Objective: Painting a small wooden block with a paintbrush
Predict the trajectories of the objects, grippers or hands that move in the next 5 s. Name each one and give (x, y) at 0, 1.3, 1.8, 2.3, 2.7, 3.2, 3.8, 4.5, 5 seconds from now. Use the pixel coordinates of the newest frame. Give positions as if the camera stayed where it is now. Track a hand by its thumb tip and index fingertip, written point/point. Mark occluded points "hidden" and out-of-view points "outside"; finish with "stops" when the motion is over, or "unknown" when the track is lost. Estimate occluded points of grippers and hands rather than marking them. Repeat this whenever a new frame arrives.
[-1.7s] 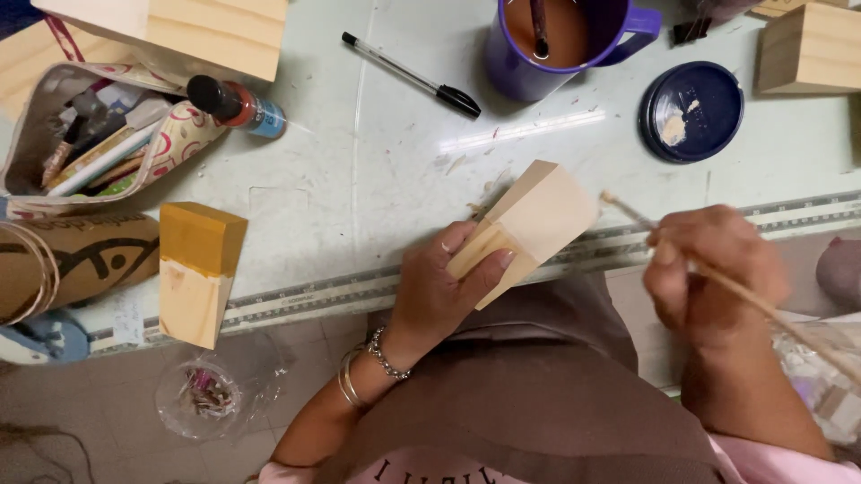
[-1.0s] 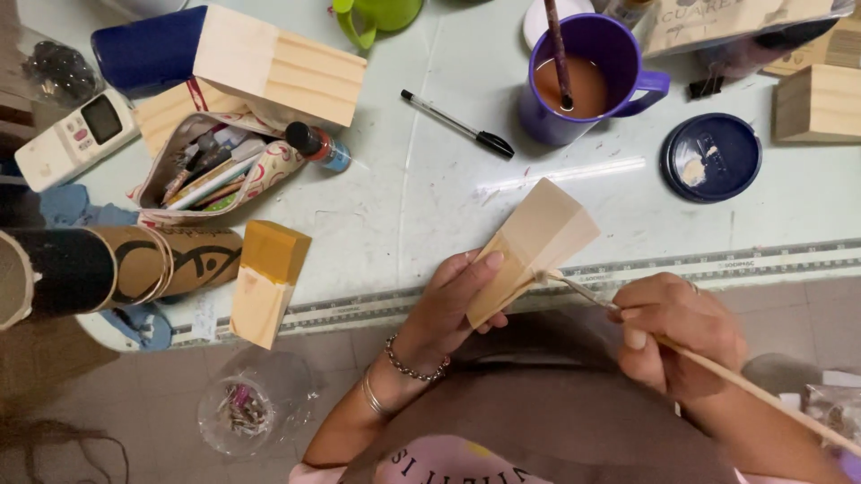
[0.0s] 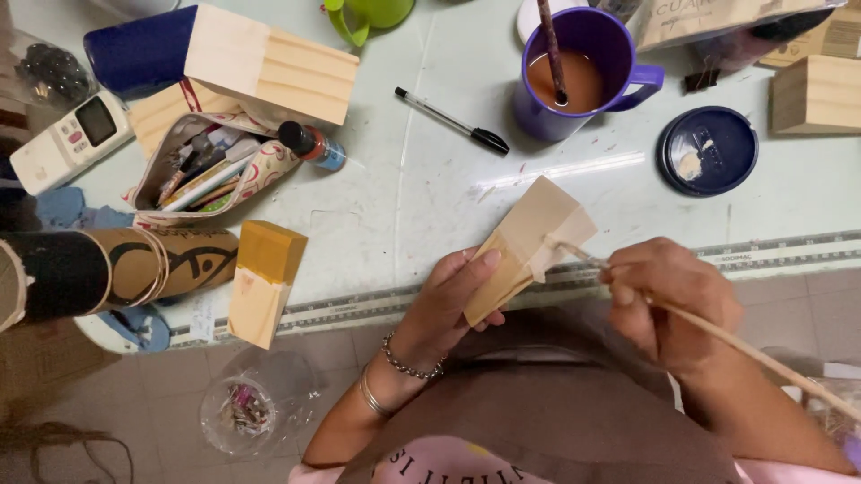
paintbrush with long light wooden handle: (710, 329) (659, 353) (620, 326) (699, 301) (720, 318) (706, 339) (717, 332) (718, 328) (713, 365)
left hand: (494, 255)/(512, 275) (488, 250)/(499, 267) (488, 249)/(493, 273) (491, 252)/(505, 277) (492, 253)/(506, 272) (495, 255)/(511, 276) (496, 257)/(513, 276) (495, 258)/(510, 275) (494, 251)/(507, 265)
right hand: (620, 292)/(625, 281) (614, 303)/(634, 323) (587, 283)/(599, 288) (643, 293)/(629, 279) (652, 294)/(640, 294) (624, 309)/(616, 310) (627, 300)/(616, 306) (633, 299)/(628, 305) (638, 303)/(639, 298)

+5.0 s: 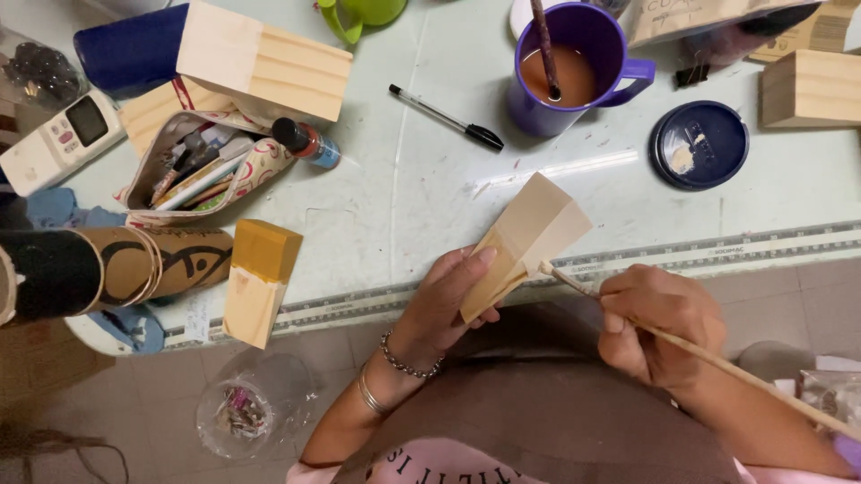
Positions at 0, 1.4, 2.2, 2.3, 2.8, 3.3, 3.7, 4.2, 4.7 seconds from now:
paintbrush with long light wooden handle: (702, 354) (700, 365) (723, 341) (726, 341) (742, 322) (726, 321) (744, 289) (762, 299) (692, 327)
left hand: (487, 247)/(501, 261) (484, 253)/(501, 267) (484, 254)/(503, 269) (484, 254)/(499, 266) (485, 254)/(501, 266) (485, 254)/(502, 268) (483, 255)/(497, 271) (497, 273)/(486, 249) (476, 263)/(489, 246)
right hand: (628, 294)/(629, 290) (616, 307)/(624, 303) (637, 289)/(643, 292) (644, 291)/(661, 289) (669, 279)/(675, 279) (648, 290)/(644, 303) (683, 265)/(673, 274) (715, 319)/(729, 281) (608, 300)/(597, 289)

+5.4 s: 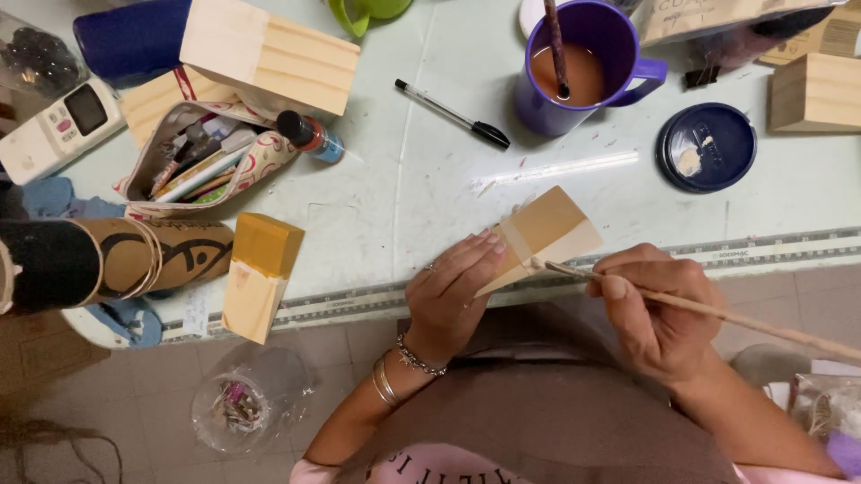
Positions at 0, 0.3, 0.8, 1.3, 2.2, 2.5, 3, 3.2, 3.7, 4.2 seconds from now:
beige-painted wooden wedge block: (535, 243) (536, 244) (536, 244) (536, 244) (534, 243) (533, 242) (528, 242) (517, 234) (498, 245) (504, 245)
paintbrush with long light wooden handle: (702, 309) (727, 296) (700, 319) (701, 323) (684, 370) (746, 316) (764, 301) (778, 296) (714, 297) (679, 325)
left hand: (485, 261)/(501, 249) (485, 261)/(502, 249) (487, 260)/(502, 251) (487, 261)/(501, 250) (485, 261)/(496, 249) (485, 263)/(497, 250) (492, 262)/(488, 246) (500, 262)/(480, 248) (450, 228)/(452, 227) (466, 240)/(449, 239)
right hand: (616, 276)/(601, 283) (658, 263)/(628, 290) (608, 278)/(594, 285) (607, 277)/(591, 287) (607, 312)/(611, 315) (687, 260)/(666, 273) (727, 264)/(716, 296) (768, 273)/(720, 294) (704, 293)/(695, 271) (594, 282)/(593, 267)

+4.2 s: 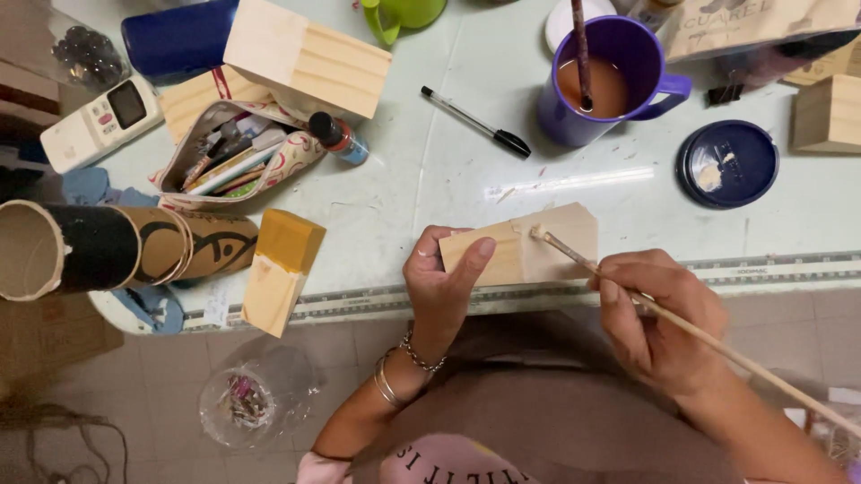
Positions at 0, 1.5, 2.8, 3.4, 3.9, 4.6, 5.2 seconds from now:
beige-painted wooden wedge block: (522, 249) (513, 259) (542, 211) (527, 246) stops
paintbrush with long light wooden handle: (697, 333) (754, 325) (602, 263) (730, 333) (664, 365) (724, 317) (711, 344)
left hand: (484, 243)/(467, 241) (474, 223)/(475, 215) (528, 267)/(512, 243) (479, 248)/(495, 222) (483, 243)/(499, 224) (496, 246)/(497, 225) (493, 244)/(498, 225)
right hand: (612, 287)/(611, 273) (741, 336)/(708, 314) (527, 270)/(563, 279) (691, 301)/(693, 280) (635, 345)/(623, 326) (677, 302)/(679, 304) (668, 322)/(674, 314)

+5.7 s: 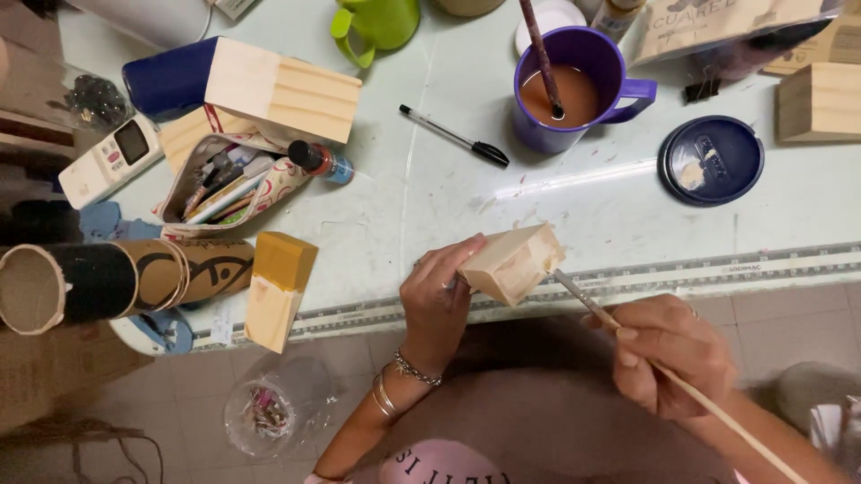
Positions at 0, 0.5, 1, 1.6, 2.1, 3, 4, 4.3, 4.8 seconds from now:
beige-painted wooden wedge block: (511, 265) (500, 241) (495, 226) (496, 227) (490, 224) (495, 261) (509, 266) (516, 263) (514, 259)
paintbrush with long light wooden handle: (679, 383) (669, 360) (573, 318) (573, 321) (553, 307) outside (815, 176) (762, 242) (687, 345)
left hand: (470, 259)/(479, 240) (471, 263)/(470, 252) (478, 259)/(466, 255) (481, 257)/(465, 259) (480, 256)/(461, 268) (480, 268)/(476, 246) (478, 268)/(481, 249) (468, 267)/(476, 244) (471, 264)/(477, 242)
right hand: (628, 351)/(621, 337) (619, 331)/(625, 320) (545, 288)/(547, 295) (548, 297)/(547, 299) (540, 291)/(548, 300) (847, 182)/(833, 182) (784, 164)/(778, 168) (743, 247)/(732, 218) (612, 298)/(607, 281)

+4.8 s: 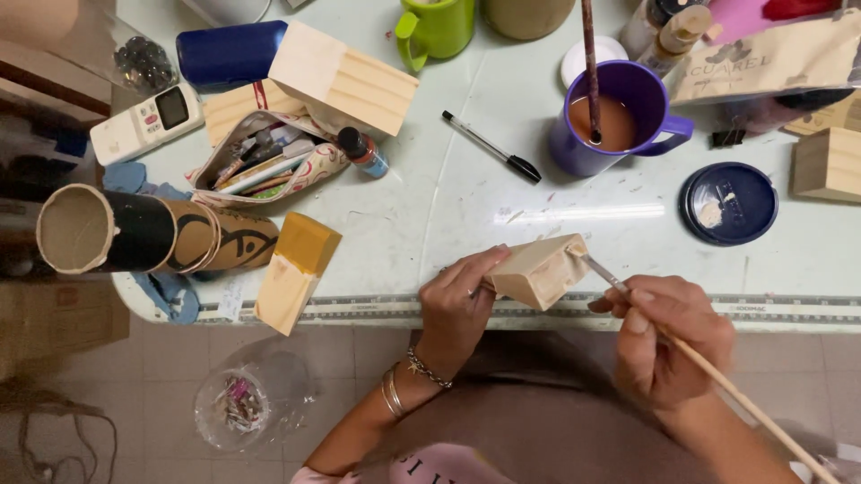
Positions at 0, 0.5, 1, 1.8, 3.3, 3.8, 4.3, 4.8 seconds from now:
paintbrush with long light wooden handle: (705, 366) (696, 370) (659, 383) (681, 381) outside (812, 235) (722, 333) (698, 387)
right hand: (635, 315)/(632, 298) (624, 318)/(626, 303) (612, 327)/(609, 310) (604, 340)/(600, 319) (788, 204)/(787, 207) (814, 229)/(786, 236) (660, 300)/(638, 312) (619, 346)/(602, 347)

